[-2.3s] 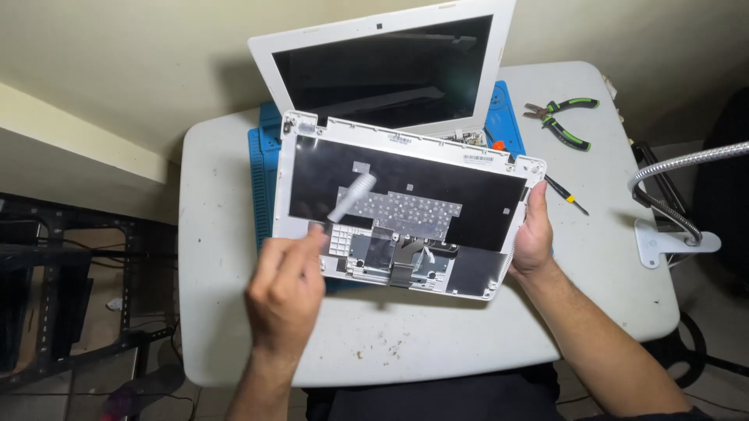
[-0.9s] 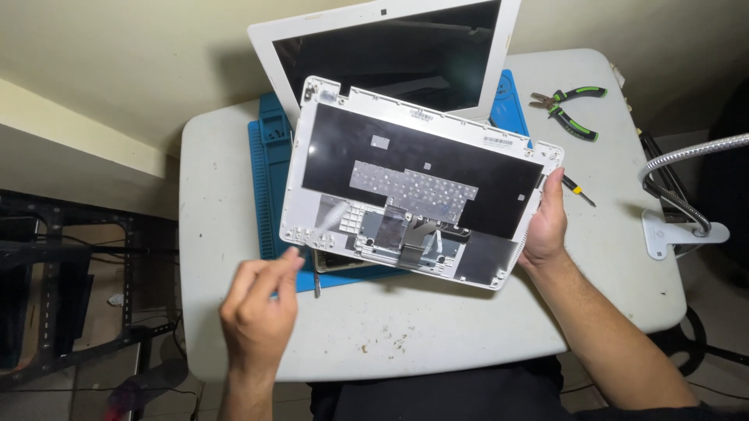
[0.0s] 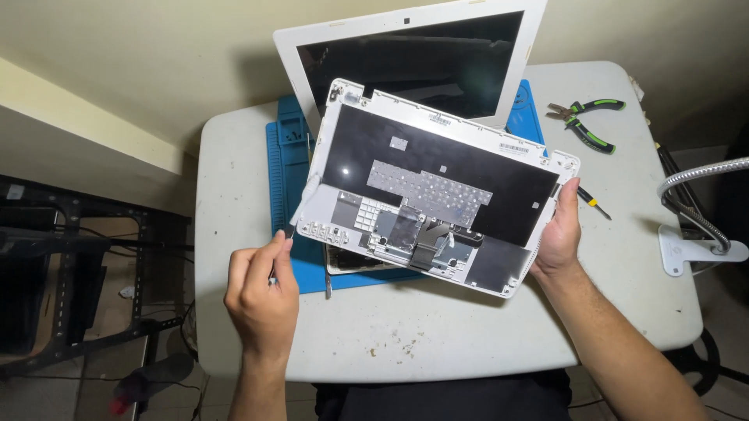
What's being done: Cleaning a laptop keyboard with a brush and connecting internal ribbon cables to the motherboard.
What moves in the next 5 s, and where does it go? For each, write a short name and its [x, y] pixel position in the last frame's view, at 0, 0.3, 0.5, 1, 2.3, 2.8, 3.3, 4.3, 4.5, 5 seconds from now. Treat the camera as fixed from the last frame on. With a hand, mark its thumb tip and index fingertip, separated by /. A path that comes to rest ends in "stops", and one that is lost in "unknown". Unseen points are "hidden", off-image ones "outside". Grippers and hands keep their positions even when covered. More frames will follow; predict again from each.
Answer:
white laptop keyboard top case: [431, 191] [428, 194] [421, 198] [409, 219] [393, 217] [388, 225] [408, 201] [425, 176] [429, 174] [439, 164]
white and black toothbrush: [290, 229] [292, 220] [377, 245] [357, 194] [472, 265] [473, 256] [465, 277] [460, 277] [436, 265] [422, 270]
left hand: [284, 242]/[281, 236] [287, 233]/[287, 227] [370, 255]/[368, 251] [347, 209]/[354, 208] [432, 267]/[455, 267] [439, 263]/[463, 253] [433, 293]/[453, 278] [445, 293]/[455, 276] [423, 279]/[431, 264] [412, 283]/[418, 271]
right hand: [573, 177]/[520, 152] [570, 177]/[519, 152] [563, 178]/[513, 153] [520, 186]/[505, 196] [544, 184]/[502, 171] [533, 186]/[498, 177] [566, 181]/[533, 162] [575, 176]/[538, 157] [581, 178]/[543, 158] [587, 177]/[549, 161]

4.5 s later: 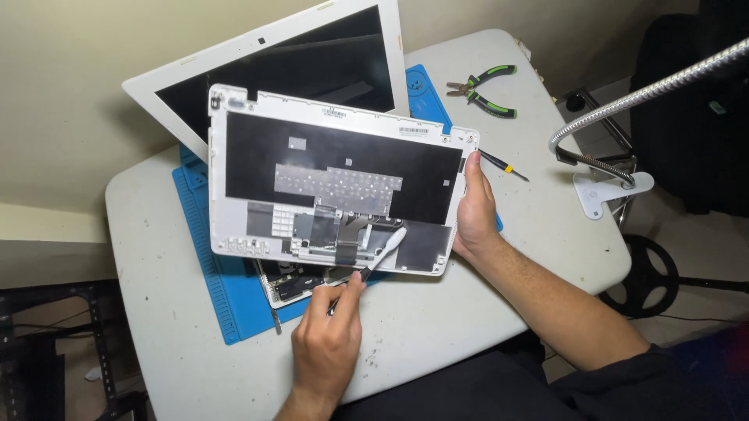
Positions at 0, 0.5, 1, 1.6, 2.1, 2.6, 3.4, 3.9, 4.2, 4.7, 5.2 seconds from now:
white laptop keyboard top case: [338, 184] [346, 171] [349, 167] [335, 186] [333, 190] [337, 174] [336, 183] [332, 191] [330, 192] [333, 189] [319, 181]
white and black toothbrush: [365, 274] [352, 283] [371, 281] [404, 292] [383, 286] [358, 290] [376, 268] [406, 273] [402, 273] [408, 279] [415, 282]
left hand: [358, 290]/[358, 275] [346, 299]/[347, 286] [362, 301]/[363, 283] [394, 309]/[398, 294] [367, 310]/[374, 287] [352, 310]/[351, 291] [374, 282]/[372, 269] [402, 292]/[399, 276] [394, 294]/[395, 274] [405, 297]/[402, 281] [406, 306]/[413, 285]
right hand: [477, 154]/[445, 140] [484, 152]/[450, 142] [487, 150]/[452, 136] [473, 157]/[442, 143] [468, 159]/[436, 146] [475, 153]/[443, 137] [470, 158]/[438, 143] [467, 161]/[439, 147] [465, 162]/[434, 147] [468, 169]/[438, 155] [480, 177]/[443, 150]

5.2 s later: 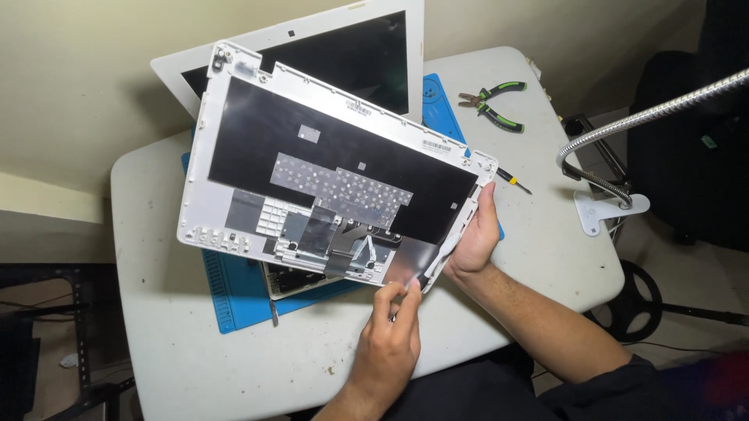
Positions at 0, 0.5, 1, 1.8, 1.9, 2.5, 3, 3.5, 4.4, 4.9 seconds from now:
white laptop keyboard top case: [334, 175] [340, 157] [336, 167] [347, 169] [348, 172] [347, 170] [366, 169] [359, 185] [365, 185] [359, 196]
white and black toothbrush: [420, 282] [418, 289] [403, 290] [375, 271] [401, 274] [385, 273] [292, 301] [195, 264] [198, 282] [226, 265]
left hand: [409, 305]/[418, 284] [393, 316]/[410, 291] [367, 320]/[395, 292] [359, 294]/[369, 273] [386, 293]/[394, 275] [370, 295]/[377, 275] [284, 323]/[284, 319] [191, 280]/[190, 275] [197, 300]/[195, 296] [223, 283]/[217, 274]
right hand: [491, 184]/[456, 156] [504, 180]/[476, 147] [492, 181]/[459, 152] [491, 179]/[460, 151] [489, 179]/[458, 152] [493, 179]/[461, 151] [507, 173]/[481, 159] [474, 172]/[457, 162] stops

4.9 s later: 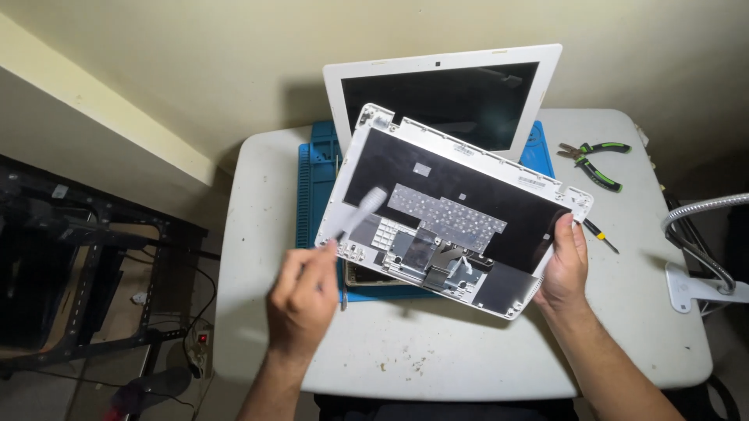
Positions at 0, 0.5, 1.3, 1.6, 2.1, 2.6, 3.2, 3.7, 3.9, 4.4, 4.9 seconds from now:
white laptop keyboard top case: [448, 213] [438, 221] [434, 226] [434, 237] [421, 252] [429, 250] [422, 262] [432, 254] [359, 281] [355, 276] [397, 279]
white and black toothbrush: [339, 237] [406, 243] [393, 196] [360, 180] [463, 203] [362, 187] [395, 203] [199, 257] [239, 284] [231, 262] [322, 194]
left hand: [333, 251]/[331, 242] [389, 256]/[400, 248] [380, 209]/[387, 207] [336, 185]/[353, 187] [436, 202]/[449, 204] [334, 187]/[353, 189] [363, 205]/[379, 206] [247, 266]/[261, 261] [267, 329]/[290, 255] [285, 265]/[292, 224] [358, 221]/[376, 224]
right hand: [566, 216]/[553, 200] [556, 217]/[538, 201] [556, 213]/[531, 214] [556, 214]/[533, 216] [542, 217]/[520, 219] [551, 214]/[526, 214] [543, 215]/[519, 221] [562, 310]/[579, 291] [441, 392]/[437, 387] [466, 308]/[487, 238] [463, 277]/[449, 247]

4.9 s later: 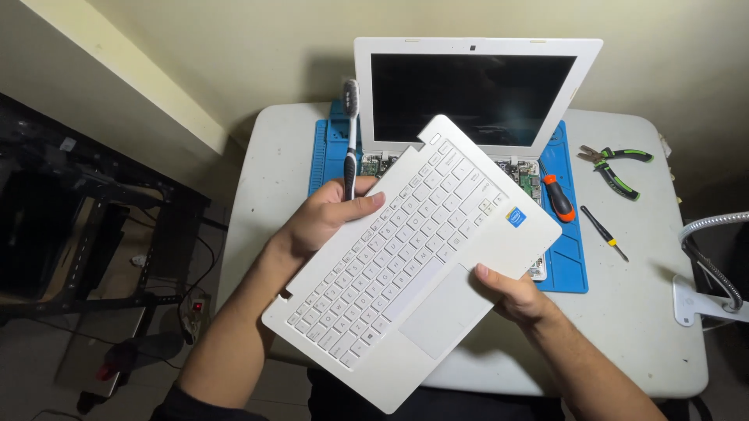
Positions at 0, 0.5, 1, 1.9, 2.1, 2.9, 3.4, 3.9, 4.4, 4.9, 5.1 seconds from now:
white laptop keyboard top case: [413, 261] [442, 204] [450, 202] [436, 207] [435, 208] [429, 217] [428, 222] [435, 212] [447, 200] [471, 184] [480, 186]
white and black toothbrush: [350, 166] [356, 198] [372, 217] [420, 189] [467, 227] [474, 197] [442, 161] [446, 201] [463, 241] [420, 216] [406, 194]
left hand: [384, 197]/[401, 203] [344, 210]/[356, 179] [360, 230]/[382, 217] [411, 209]/[431, 201] [443, 228]/[464, 224] [448, 203]/[472, 194] [430, 184]/[451, 176] [428, 215]/[448, 209] [436, 232]/[459, 230] [396, 220]/[418, 216] [392, 210]/[418, 204]
right hand: [477, 267]/[465, 236] [481, 264]/[480, 225] [492, 250]/[489, 226] [475, 251]/[474, 222] [467, 253]/[456, 233] [463, 261]/[452, 243] [461, 261]/[449, 247] [465, 258]/[452, 243] [482, 249]/[474, 223] [507, 235]/[510, 201] [511, 235]/[513, 204]

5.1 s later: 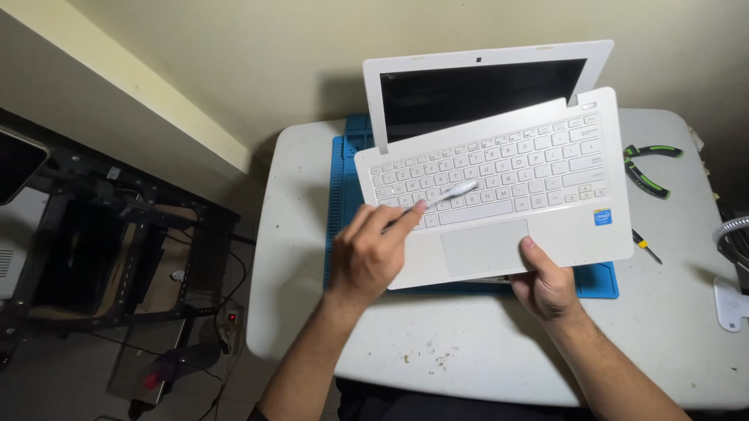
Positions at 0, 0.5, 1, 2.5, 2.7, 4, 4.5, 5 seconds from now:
white laptop keyboard top case: [496, 193] [502, 190] [504, 190] [490, 195] [488, 199] [485, 202] [470, 215] [464, 224]
white and black toothbrush: [419, 207] [421, 209] [391, 242] [353, 191] [402, 216] [395, 201] [393, 203] [444, 177]
left hand: [407, 223]/[431, 217] [403, 226]/[428, 218] [371, 243]/[387, 238] [352, 213]/[365, 203] [385, 223]/[404, 218] [376, 215]/[396, 202] [377, 217]/[396, 206] [419, 197]/[445, 183]
right hand: [530, 241]/[531, 210] [539, 241]/[540, 205] [543, 237]/[547, 198] [535, 238]/[541, 199] [532, 237]/[537, 198] [530, 242]/[527, 214] [511, 254]/[506, 232] [504, 257]/[494, 247]

